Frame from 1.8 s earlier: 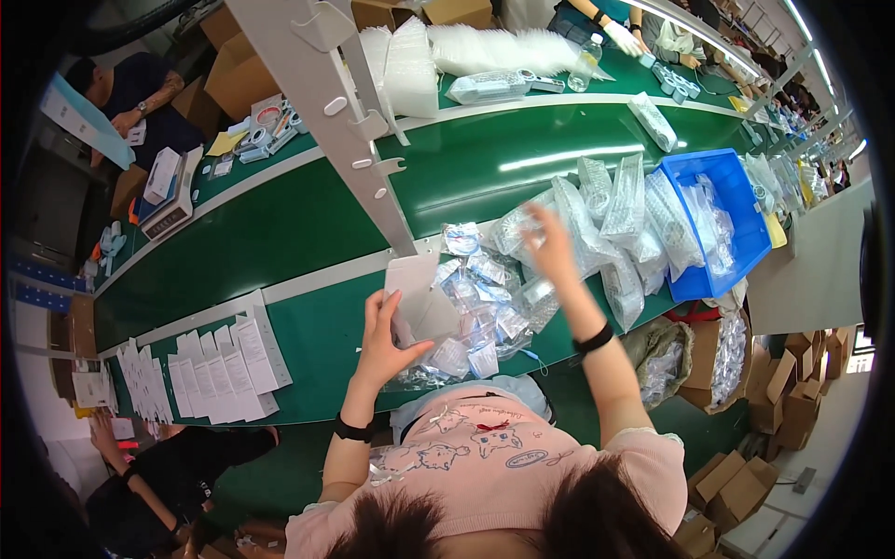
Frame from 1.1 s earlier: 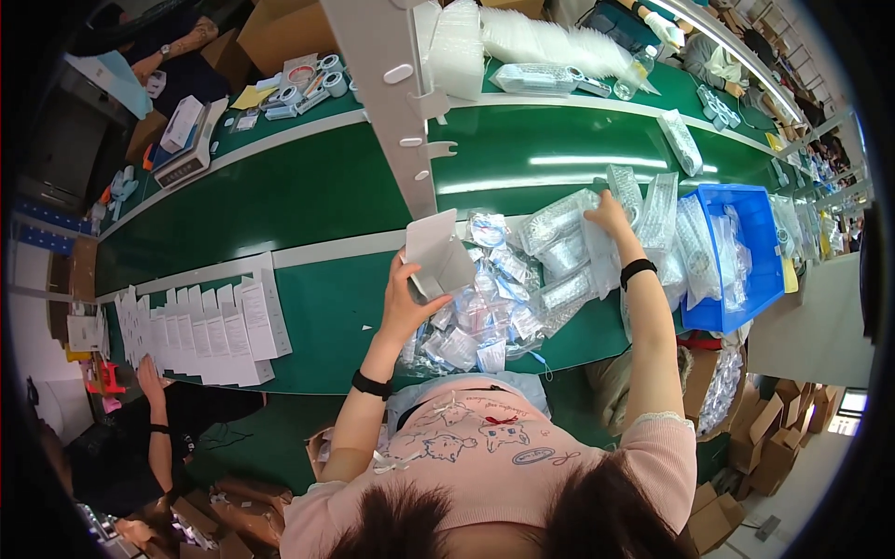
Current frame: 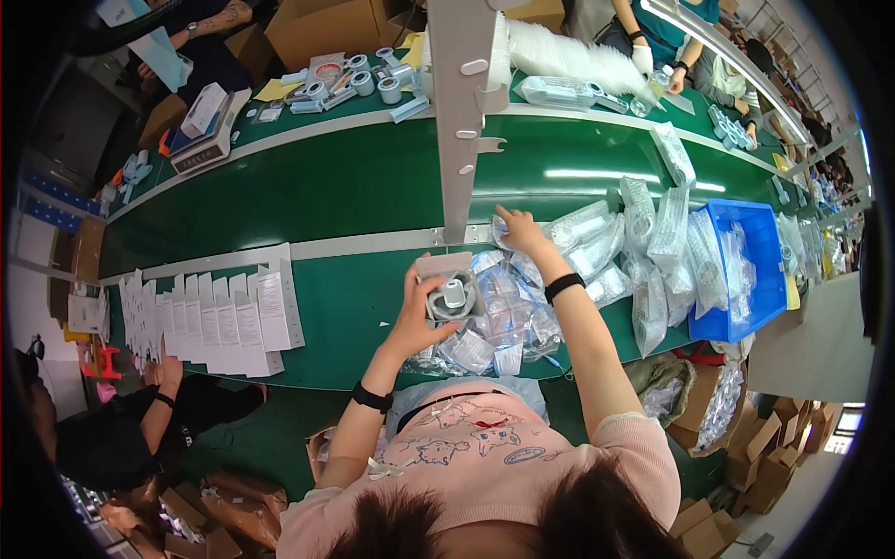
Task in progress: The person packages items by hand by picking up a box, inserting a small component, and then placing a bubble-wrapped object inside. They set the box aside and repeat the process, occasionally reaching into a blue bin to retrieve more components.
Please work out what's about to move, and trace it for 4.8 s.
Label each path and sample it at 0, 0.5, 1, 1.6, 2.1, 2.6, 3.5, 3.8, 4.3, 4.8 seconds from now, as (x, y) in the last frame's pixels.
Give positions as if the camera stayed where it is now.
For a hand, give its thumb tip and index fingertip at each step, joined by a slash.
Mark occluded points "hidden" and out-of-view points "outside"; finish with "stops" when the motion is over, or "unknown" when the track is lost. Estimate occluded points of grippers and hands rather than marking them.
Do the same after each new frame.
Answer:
white product box: (446, 289) (447, 280) (449, 275) (444, 278) (339, 254) (317, 148) (198, 182) stops
white product box: (287, 298) (287, 298) (287, 298) (287, 298) hidden hidden (354, 306) (369, 298) (402, 277) (396, 265)
small clear accessory bag: (505, 232) (496, 275) (452, 302) (445, 291) (342, 255) hidden hidden hidden hidden hidden
bubble-wrapped handheld fan: (578, 226) (578, 226) (578, 226) (578, 226) (578, 226) (554, 233) (530, 300) (467, 288) (419, 252) (395, 280)
left hand: (458, 322)/(437, 280) (443, 287)/(432, 284) (440, 285)/(430, 283) (438, 285)/(426, 282) (319, 250)/(311, 252) (316, 139)/(302, 142) (363, 305)/(335, 265) (376, 312)/(354, 265) (415, 327)/(371, 288) (421, 309)/(373, 279)
right hand: (506, 234)/(502, 214) (504, 267)/(515, 248) (454, 325)/(458, 307) (457, 316)/(462, 306) (510, 299)/(511, 281) (569, 215)/(591, 206) (563, 265)/(534, 255) (510, 251)/(485, 240) (454, 243)/(494, 220) (425, 287)/(421, 261)

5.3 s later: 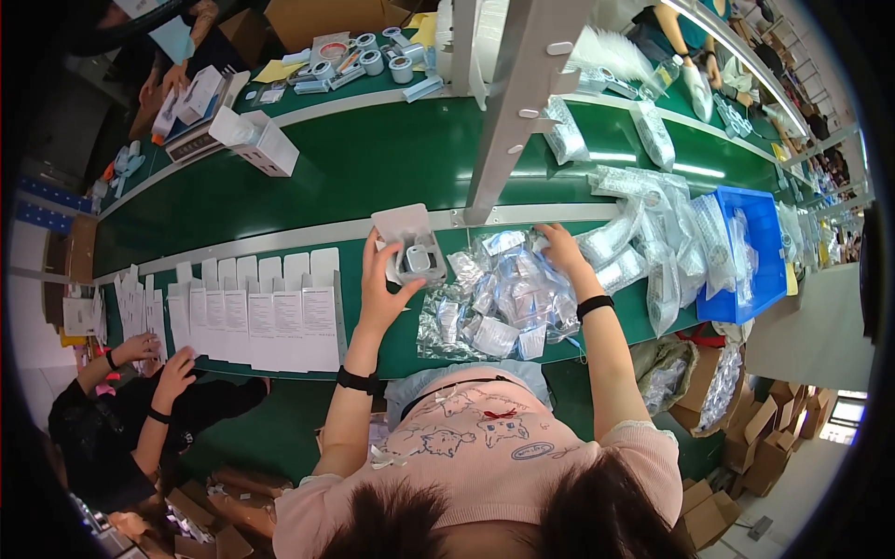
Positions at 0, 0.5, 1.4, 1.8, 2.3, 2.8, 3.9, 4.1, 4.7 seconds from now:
white product box: (410, 249) (410, 250) (405, 195) (384, 135) (383, 149) (361, 161) (346, 65) stops
white product box: (326, 310) (326, 310) (323, 304) (326, 304) (328, 302) (326, 302) (330, 296) (365, 288) (369, 288)
small clear accessory bag: (538, 242) (426, 262) (412, 204) (394, 136) (393, 149) (364, 165) hidden hidden hidden
bubble-wrapped handheld fan: (562, 133) (562, 133) (562, 133) (562, 133) (562, 133) (562, 133) (562, 133) (339, 113) (420, 229)
left hand: (421, 280)/(395, 249) (400, 258)/(391, 254) (348, 311)/(324, 278) (354, 315)/(343, 281) (357, 310)/(346, 280) (357, 313)/(346, 282) (358, 320)/(349, 292) (392, 318)/(375, 286) (392, 302)/(352, 258)
right hand: (546, 246)/(535, 224) (456, 261)/(456, 247) (404, 234)/(425, 172) (384, 159)/(411, 112) (384, 173)/(410, 125) (374, 201)/(387, 149) (374, 105)/(382, 70) (396, 134)/(401, 96) (423, 218)/(454, 163)

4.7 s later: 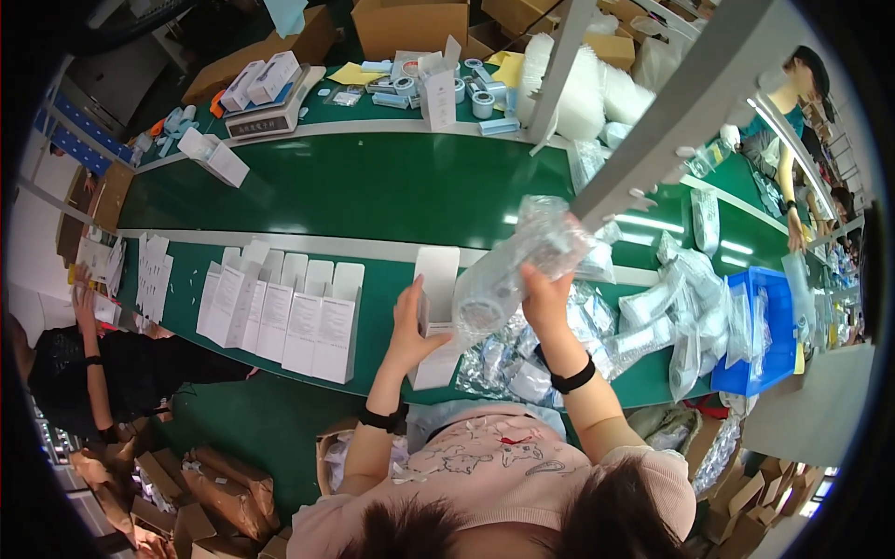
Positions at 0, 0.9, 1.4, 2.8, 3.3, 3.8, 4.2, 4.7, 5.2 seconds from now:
white product box: (435, 316) (419, 305) (415, 307) (412, 307) (416, 309) (418, 317) (415, 308) stops
bubble-wrapped handheld fan: (513, 273) (445, 307) (444, 305) (445, 300) (447, 300) (438, 309) (443, 297) stops
bubble-wrapped handheld fan: (594, 261) (565, 260) (609, 325) stops
bubble-wrapped handheld fan: (604, 232) (604, 232) (604, 232) (618, 245) (628, 308) stops
bubble-wrapped handheld fan: (587, 165) (587, 165) (587, 165) (587, 165) (587, 165) (480, 148) (549, 174) (627, 226) (594, 249)
bubble-wrapped handheld fan: (705, 219) (705, 219) (705, 219) (705, 219) (705, 219) hidden hidden hidden (606, 177)
left hand: (449, 333)/(418, 282) (438, 331)/(397, 315) (437, 332)/(390, 317) (433, 327)/(385, 314) (443, 330)/(395, 318) (440, 336)/(400, 326) (442, 329)/(391, 315) (441, 328)/(390, 316) (432, 319)/(382, 308)
right hand: (515, 262)/(549, 217) (579, 270)/(582, 255) (605, 310)/(610, 288) (612, 261)/(608, 233) (592, 257)/(587, 238) (471, 178)/(442, 166) (531, 195)/(520, 191) (563, 182)/(596, 172) (606, 159)/(610, 156)

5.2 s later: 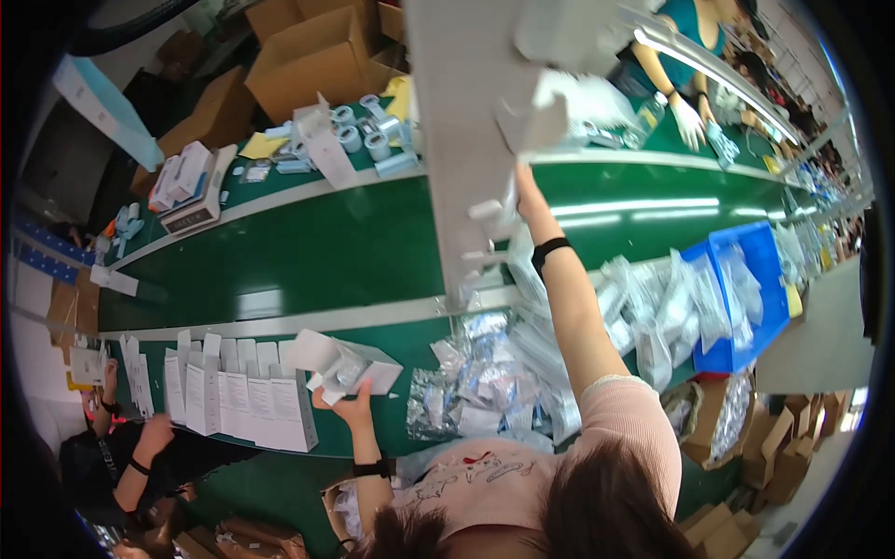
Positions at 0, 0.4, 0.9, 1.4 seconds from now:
white product box: (345, 368) (349, 363) (351, 360) (362, 358)
bubble-wrapped handheld fan: (344, 373) (351, 368) (354, 367) (368, 368)
bubble-wrapped handheld fan: (526, 266) (526, 266) (526, 266) (509, 278)
bubble-wrapped handheld fan: (513, 189) (674, 271) (641, 304) (621, 316)
right hand: (518, 163)/(526, 156) (694, 238)/(678, 217) (612, 315)/(638, 281) (488, 283)/(493, 245)

